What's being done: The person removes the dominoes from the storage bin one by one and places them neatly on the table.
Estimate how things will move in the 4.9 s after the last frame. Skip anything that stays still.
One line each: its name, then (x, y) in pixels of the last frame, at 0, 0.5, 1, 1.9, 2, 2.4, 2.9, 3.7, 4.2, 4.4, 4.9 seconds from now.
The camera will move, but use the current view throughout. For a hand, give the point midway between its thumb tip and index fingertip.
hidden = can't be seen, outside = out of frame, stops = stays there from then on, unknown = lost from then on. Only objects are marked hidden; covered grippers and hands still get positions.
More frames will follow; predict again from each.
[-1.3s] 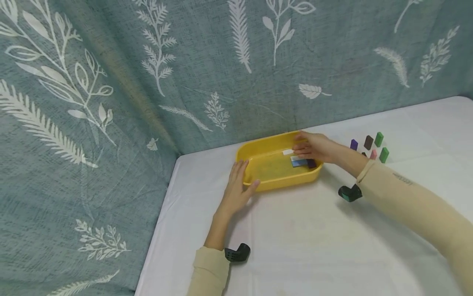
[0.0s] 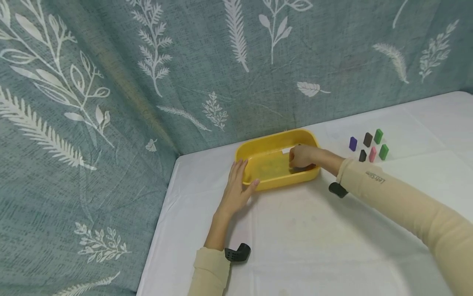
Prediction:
light blue domino: hidden hidden (253, 179) (255, 173) (255, 173) (255, 170) (273, 148) (331, 119) (373, 108) (388, 108) (400, 122)
right hand: (279, 164) (260, 174) (245, 177) (235, 180) (235, 179) (244, 167) (261, 146) (314, 116) (355, 105) (368, 105) (378, 118)

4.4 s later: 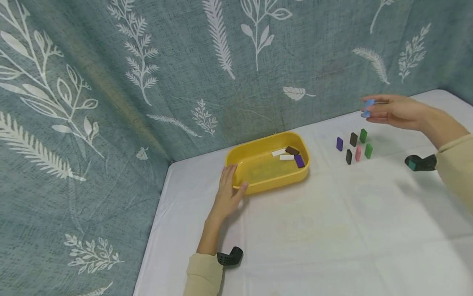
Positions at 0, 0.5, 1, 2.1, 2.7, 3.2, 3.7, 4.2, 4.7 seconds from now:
light blue domino: (368, 109) (380, 122) (376, 130) (373, 132) stops
right hand: (351, 106) (361, 119) (358, 128) (356, 130) (358, 130) (383, 125) (369, 123) (311, 125) (284, 123)

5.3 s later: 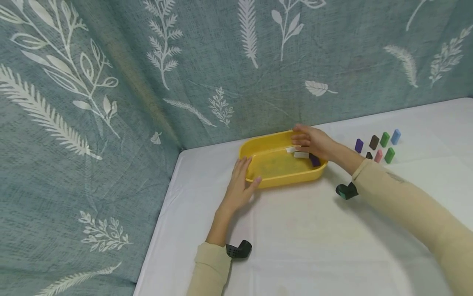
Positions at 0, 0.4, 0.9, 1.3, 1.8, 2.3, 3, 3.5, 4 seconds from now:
white domino: (301, 155) (301, 155) (288, 161) (278, 167) (265, 173) (253, 175) stops
right hand: (284, 128) (277, 137) (276, 153) (268, 162) (251, 164) (241, 168) (238, 171) stops

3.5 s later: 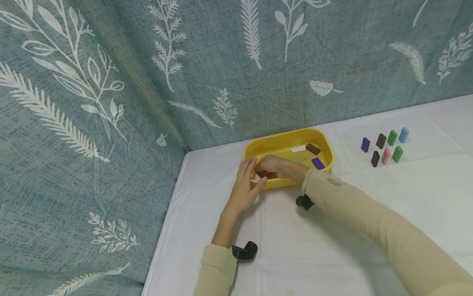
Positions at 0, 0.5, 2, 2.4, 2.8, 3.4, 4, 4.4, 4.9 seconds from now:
white domino: (256, 177) (257, 178) (309, 131) (365, 115) (405, 120) (424, 144) (423, 146) (419, 146) (419, 147)
right hand: (244, 171) (244, 173) (296, 125) (349, 107) (385, 112) (407, 137) (408, 136) (405, 136) (402, 141)

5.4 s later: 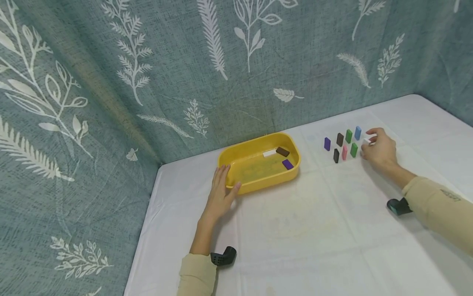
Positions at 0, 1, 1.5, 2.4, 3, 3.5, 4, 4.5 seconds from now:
right hand: (354, 139) (368, 141) (382, 126) (315, 110) (285, 116) (266, 131) (257, 144) (261, 141)

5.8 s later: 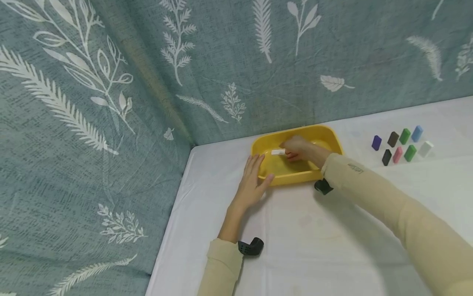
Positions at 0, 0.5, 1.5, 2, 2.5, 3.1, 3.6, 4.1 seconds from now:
right hand: (271, 149) (262, 154) (252, 155) (249, 162) (247, 160) (246, 162) (248, 160) (271, 137)

